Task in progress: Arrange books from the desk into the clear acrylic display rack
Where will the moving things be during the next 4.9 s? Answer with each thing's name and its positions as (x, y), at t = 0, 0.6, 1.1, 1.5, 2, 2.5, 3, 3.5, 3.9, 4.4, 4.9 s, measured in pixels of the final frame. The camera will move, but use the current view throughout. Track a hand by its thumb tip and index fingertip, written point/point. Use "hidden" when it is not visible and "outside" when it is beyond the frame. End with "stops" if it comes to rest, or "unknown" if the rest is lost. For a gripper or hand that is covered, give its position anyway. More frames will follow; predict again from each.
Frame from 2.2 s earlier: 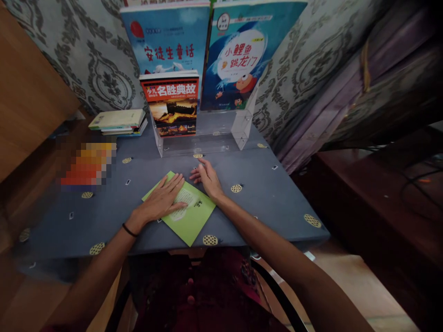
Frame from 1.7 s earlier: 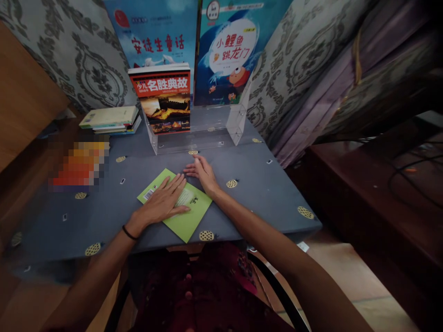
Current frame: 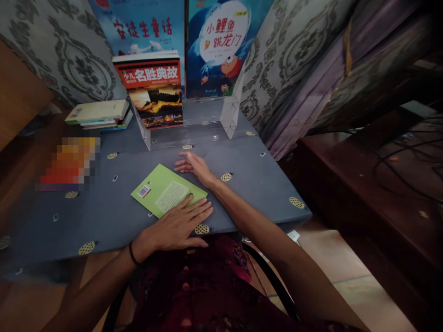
green-backed book with a boy playing guitar on the cover: (170, 196) (168, 196) (168, 199) (170, 189) (163, 163) (147, 139) (143, 74) (148, 73) (154, 75) (152, 80) (154, 96)
left hand: (207, 247)/(215, 210) (159, 202)/(161, 185) (164, 226)/(172, 199) (164, 205)/(161, 198) (137, 158)/(141, 174) (119, 134)/(128, 141) (106, 77)/(115, 75) (117, 78)/(124, 79) (125, 82)/(129, 85) (126, 85)/(129, 90) (130, 97)/(132, 100)
right hand: (186, 150)/(178, 155) (156, 207)/(149, 190) (183, 188)/(175, 182) (183, 176)/(177, 183) (180, 177)/(176, 174) (166, 152)/(161, 149) (170, 93)/(166, 87) (171, 90)/(169, 86) (175, 92)/(177, 95) (176, 95)/(178, 97) (180, 106)/(179, 106)

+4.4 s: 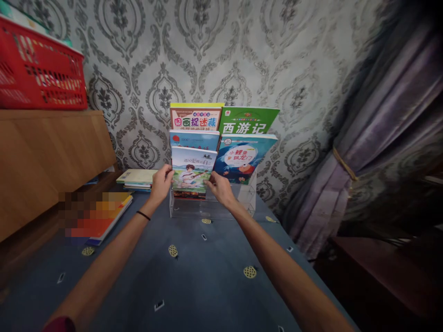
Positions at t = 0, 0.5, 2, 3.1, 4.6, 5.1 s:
green-backed book with a boy playing guitar on the cover: (191, 172) (189, 180) stops
left hand: (173, 172)/(173, 175) (171, 177)/(172, 178) (174, 174)/(174, 171) (173, 174)/(174, 175) (172, 175)/(175, 172) (172, 175)/(174, 166)
right hand: (205, 181)/(205, 182) (206, 188)/(204, 187) (208, 183)/(206, 183) (207, 188)/(206, 191) (205, 181)/(205, 169) (204, 187)/(208, 171)

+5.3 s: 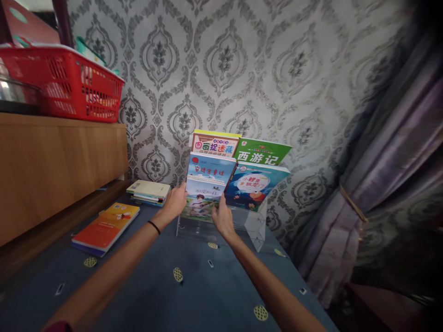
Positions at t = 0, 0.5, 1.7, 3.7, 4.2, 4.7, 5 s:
left hand: (185, 193)/(188, 183) (184, 194)/(186, 192) (184, 195)/(186, 195) (186, 193)/(189, 181) stops
right hand: (215, 208)/(221, 193) (214, 215)/(216, 213) (216, 213)/(214, 213) (218, 202)/(215, 189) unknown

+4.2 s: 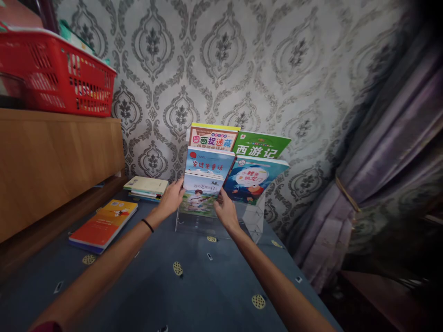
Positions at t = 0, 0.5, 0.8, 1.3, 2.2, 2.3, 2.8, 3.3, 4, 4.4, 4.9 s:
left hand: (183, 190)/(187, 176) (177, 193)/(187, 177) (178, 194)/(186, 177) (177, 193)/(187, 176) (179, 192)/(189, 174) (179, 192)/(188, 175) (179, 193)/(188, 176) (181, 195)/(189, 181) (182, 199)/(188, 186) (183, 199)/(186, 188) (180, 204)/(185, 197)

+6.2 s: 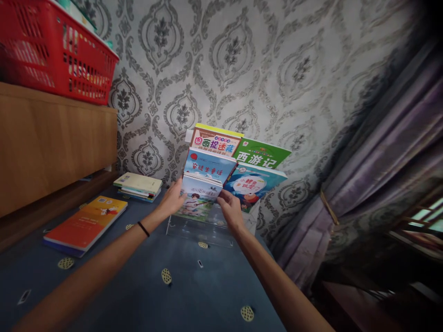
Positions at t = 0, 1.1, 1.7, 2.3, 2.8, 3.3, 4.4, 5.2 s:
left hand: (184, 194)/(185, 176) (183, 198)/(181, 181) (161, 233)/(166, 225) (162, 235)/(168, 227) (165, 222)/(167, 213) (179, 188)/(177, 177) (208, 174)/(214, 165) (209, 158)/(213, 149)
right hand: (217, 199)/(210, 188) (214, 202)/(210, 191) (202, 237)/(200, 240) (193, 252)/(190, 257) (193, 251)/(191, 254) (195, 252)/(191, 254) stops

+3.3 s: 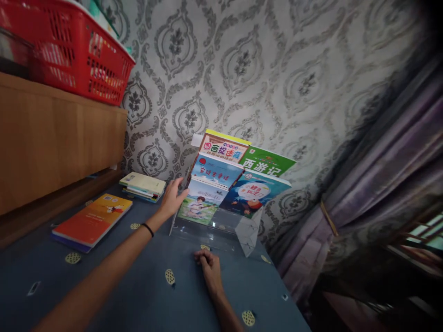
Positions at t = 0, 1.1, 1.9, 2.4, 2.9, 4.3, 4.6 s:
left hand: (186, 190)/(184, 179) (217, 179)/(223, 170) (218, 163)/(222, 155) (216, 159)/(218, 155) stops
right hand: (199, 255)/(194, 257) (201, 256)/(194, 254) (200, 256)/(193, 253) (201, 256)/(192, 253) (203, 254)/(194, 250) (227, 196)/(219, 184) (224, 176)/(218, 170)

